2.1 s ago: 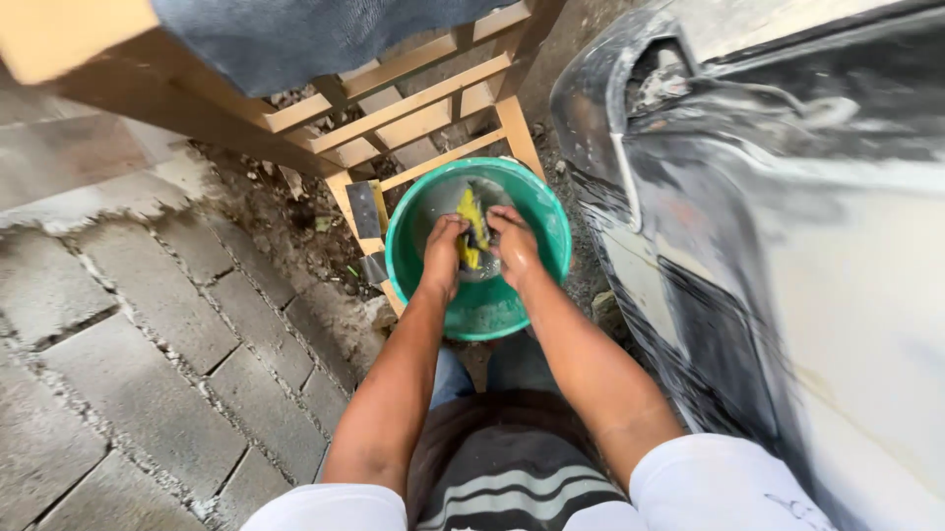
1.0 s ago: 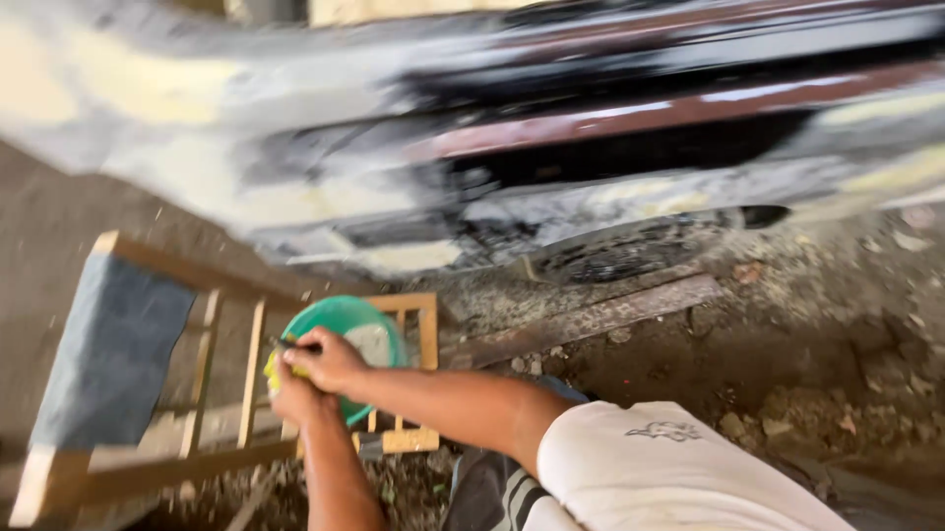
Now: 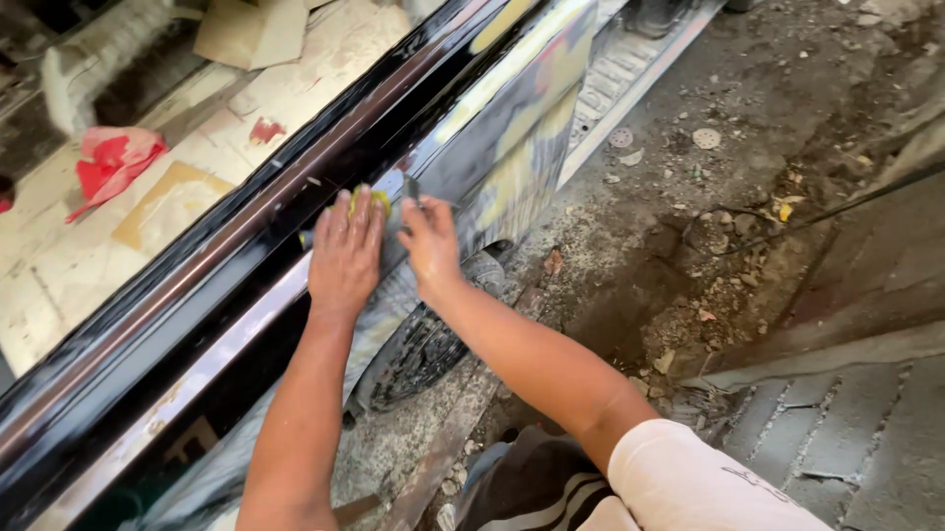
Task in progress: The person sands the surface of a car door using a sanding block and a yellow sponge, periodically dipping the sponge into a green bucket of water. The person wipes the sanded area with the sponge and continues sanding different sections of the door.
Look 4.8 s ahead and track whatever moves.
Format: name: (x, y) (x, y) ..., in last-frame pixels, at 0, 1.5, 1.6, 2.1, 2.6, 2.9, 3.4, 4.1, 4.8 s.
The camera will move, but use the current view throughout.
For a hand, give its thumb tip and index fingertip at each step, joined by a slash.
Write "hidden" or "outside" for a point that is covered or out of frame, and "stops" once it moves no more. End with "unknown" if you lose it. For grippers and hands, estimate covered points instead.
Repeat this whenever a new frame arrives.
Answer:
yellow and blue sponge cloth: (363, 207) (459, 138) (465, 129) (472, 101) (456, 96) (535, 43) (449, 149) (587, 0) (518, 37)
dark sanding block: (412, 190) (571, 57) (562, 62) (559, 47) (549, 71) (538, 96) (519, 142) (521, 121) (523, 103)
left hand: (373, 230)/(369, 198) (461, 169)/(480, 138) (474, 151)/(483, 116) (490, 116)/(473, 95) (479, 102)/(448, 99) (535, 65)/(540, 38) (461, 155)/(443, 143) (575, 21)/outside (517, 72)/(518, 28)
right hand: (408, 207)/(415, 202) (557, 70)/(573, 54) (549, 71)/(566, 53) (552, 73)/(558, 52) (558, 69)/(543, 75) (539, 138)/(521, 146) (540, 133)/(518, 143) (577, 69)/(563, 72) (534, 105)/(528, 106)

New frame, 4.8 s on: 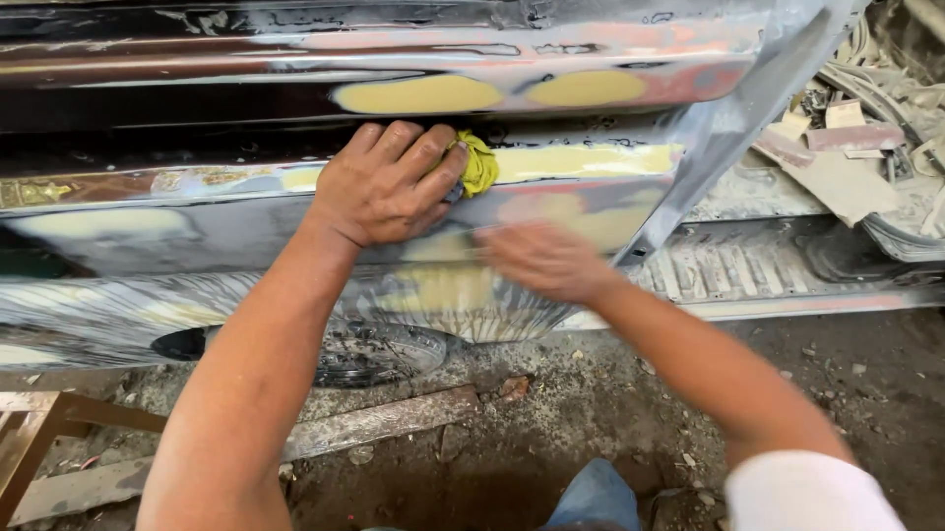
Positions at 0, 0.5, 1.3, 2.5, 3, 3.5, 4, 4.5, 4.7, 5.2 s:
yellow and blue sponge cloth: (467, 165) (467, 164) (468, 156) (412, 162) (260, 156) (274, 164) (631, 167) (503, 244) (526, 240) (418, 171)
dark sanding block: (495, 240) (573, 243) (448, 251) (643, 198) (586, 201) (469, 219) (537, 233) (594, 245) (605, 241) (418, 249)
left hand: (441, 206)/(459, 153) (444, 203)/(465, 149) (443, 201)/(465, 145) (401, 199)/(401, 145) (266, 183)/(240, 141) (283, 188)/(252, 153) (597, 185)/(679, 193) (503, 257)/(562, 258) (479, 241)/(554, 262) (403, 210)/(414, 153)
right hand: (518, 252)/(485, 250) (598, 246)/(563, 250) (481, 264)/(444, 254) (649, 212)/(639, 208) (582, 213)/(580, 207) (485, 233)/(463, 226) (554, 279)/(534, 270) (612, 263)/(594, 253) (618, 256)/(600, 249) (432, 264)/(392, 263)

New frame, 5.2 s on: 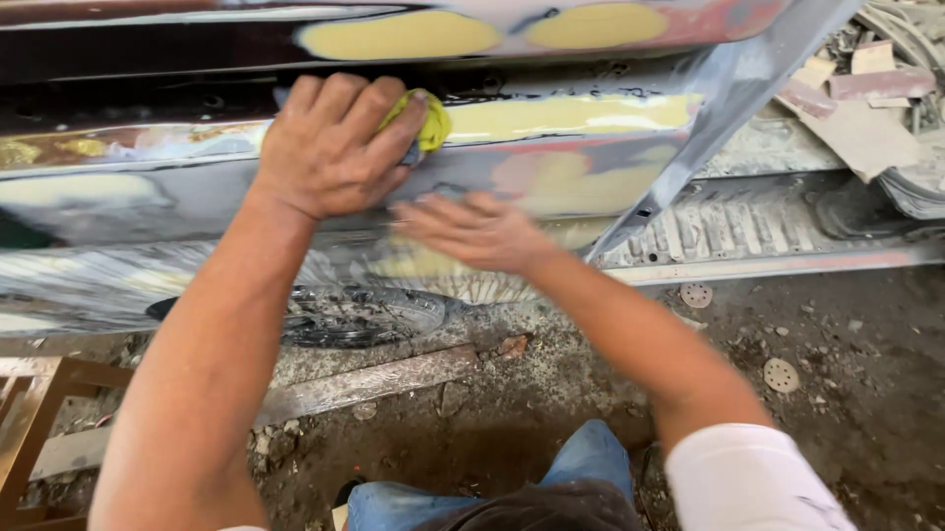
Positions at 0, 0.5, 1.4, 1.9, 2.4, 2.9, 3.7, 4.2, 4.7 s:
yellow and blue sponge cloth: (419, 124) (402, 114) (259, 125) (247, 127) (236, 125) (244, 123) (232, 123) (220, 113) (224, 116)
dark sanding block: (421, 211) (431, 165) (530, 161) (573, 145) (526, 152) (333, 209) (485, 219) (368, 192) (357, 160)
left hand: (404, 168)/(415, 104) (389, 159)/(403, 94) (264, 150)/(240, 104) (261, 147)/(231, 101) (251, 150)/(219, 99) (260, 154)/(224, 98) (250, 152)/(213, 96) (235, 142)/(203, 97) (239, 138)/(207, 99)
right hand: (437, 226)/(395, 225) (471, 189)/(434, 171) (537, 174)/(518, 166) (575, 162)/(550, 149) (538, 166)/(517, 158) (362, 213)/(309, 213) (492, 227)/(466, 220) (437, 198)/(364, 207) (388, 167)/(345, 166)

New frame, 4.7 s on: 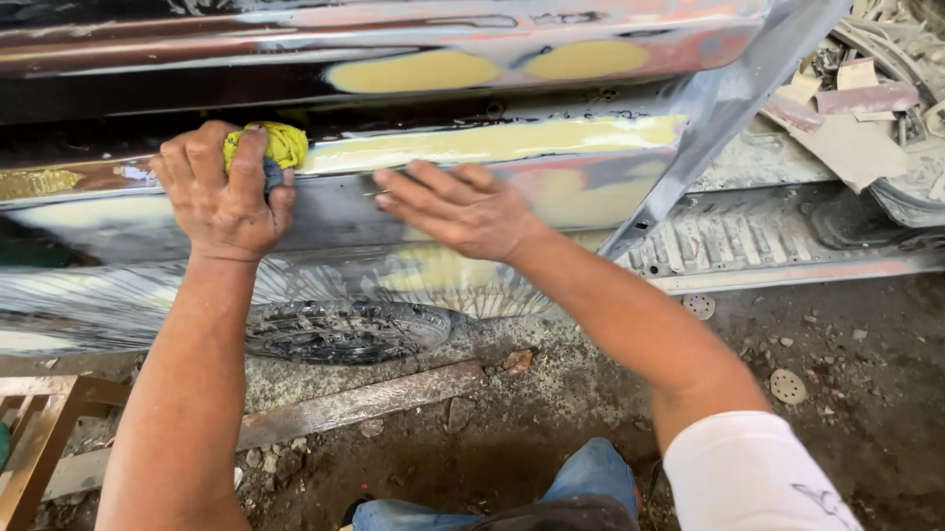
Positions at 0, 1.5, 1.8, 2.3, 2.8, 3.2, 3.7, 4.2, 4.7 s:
yellow and blue sponge cloth: (272, 149) (277, 157) (270, 156) (269, 154) (279, 148) (277, 151) (271, 154) (260, 157) outside
dark sanding block: (391, 186) (533, 201) (463, 209) (608, 214) (535, 237) (381, 245) (509, 191) (591, 185) (293, 224)
left hand: (285, 168)/(257, 134) (293, 176)/(266, 136) (285, 178)/(256, 132) (285, 176)/(254, 134) (285, 172)/(262, 132) (290, 171)/(260, 135) (286, 171)/(259, 132) (273, 178)/(244, 142) outside
right hand: (419, 192)/(381, 192) (553, 215)/(533, 205) (487, 206)/(447, 213) (617, 222)/(587, 216) (567, 227)/(522, 242) (452, 254)/(387, 262) (523, 206)/(509, 195) (588, 207)/(574, 191) (353, 221)/(285, 231)

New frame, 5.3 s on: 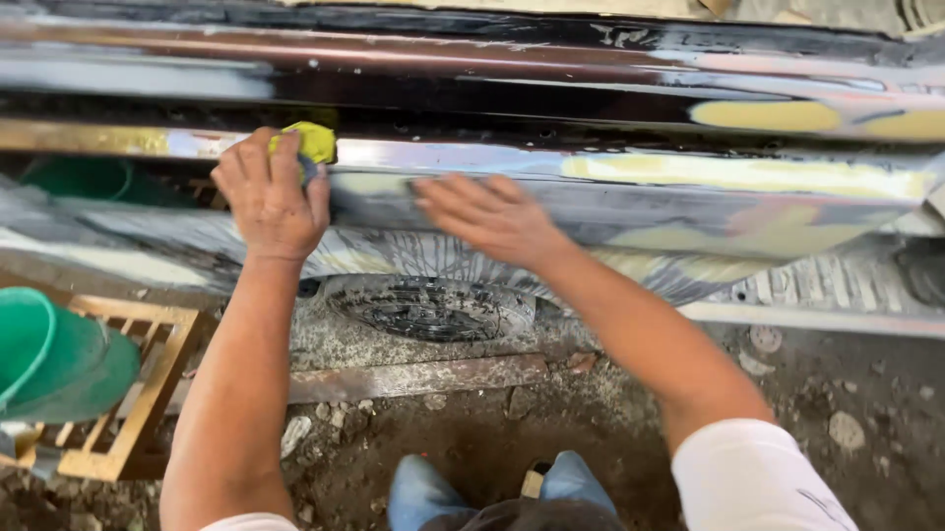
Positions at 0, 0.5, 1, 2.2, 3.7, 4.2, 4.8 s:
yellow and blue sponge cloth: (306, 146) (413, 182) (298, 165) (370, 181) (276, 161) (261, 163) (326, 168)
dark sanding block: (427, 192) (459, 229) (558, 211) (609, 227) (313, 180) (483, 216) (544, 238)
left hand: (316, 178)/(291, 145) (410, 218)/(408, 173) (310, 181)/(290, 155) (380, 201)/(361, 170) (265, 157)/(259, 147) (260, 162)/(245, 146) (329, 172)/(316, 155)
right hand: (497, 200)/(423, 202) (472, 242)/(448, 233) (557, 221)/(545, 218) (602, 240)/(598, 231) (330, 216)/(303, 194) (486, 228)/(481, 223) (549, 246)/(530, 234)

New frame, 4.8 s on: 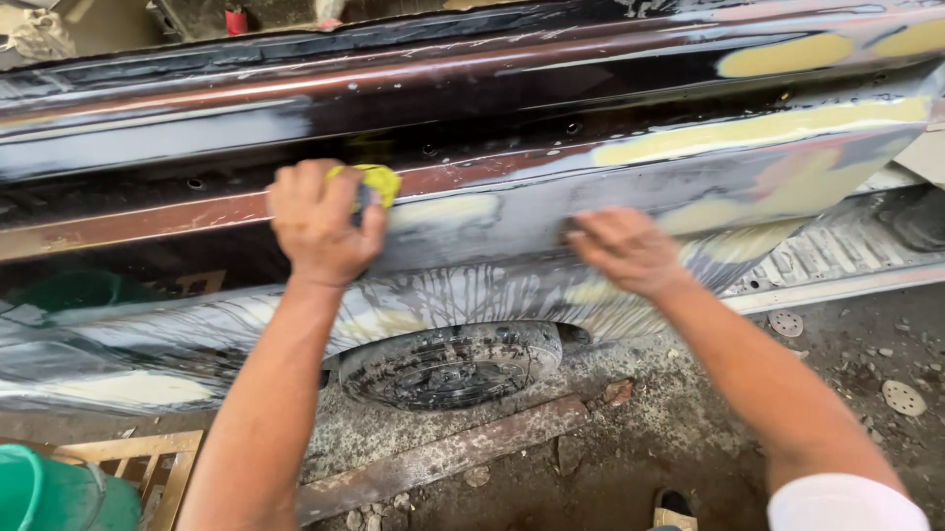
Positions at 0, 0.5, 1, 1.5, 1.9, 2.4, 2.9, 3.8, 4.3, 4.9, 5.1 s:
yellow and blue sponge cloth: (369, 187) (531, 187) (405, 213) (595, 230) (530, 230) (397, 188) (440, 170) (598, 159) (646, 155) (661, 155) (684, 131)
dark sanding block: (579, 232) (645, 222) (540, 228) (791, 167) (786, 176) (702, 169) (754, 185) (627, 201) (718, 184) (892, 167) (703, 187)
left hand: (372, 191)/(358, 176) (520, 216)/(546, 190) (452, 237)/(426, 201) (556, 242)/(606, 241) (514, 239)/(575, 237) (414, 202)/(397, 172) (453, 180)/(443, 148) (601, 182)/(604, 142) (647, 179)/(656, 138) (663, 169)/(666, 146) (684, 150)/(685, 125)
right hand: (585, 239)/(564, 230) (640, 231)/(640, 222) (543, 235)/(539, 227) (760, 177)/(796, 164) (757, 182)/(790, 170) (677, 181)/(704, 160) (728, 190)/(747, 178) (622, 212)/(633, 197) (713, 188)/(716, 188) (864, 170)/(896, 162) (701, 204)/(715, 187)

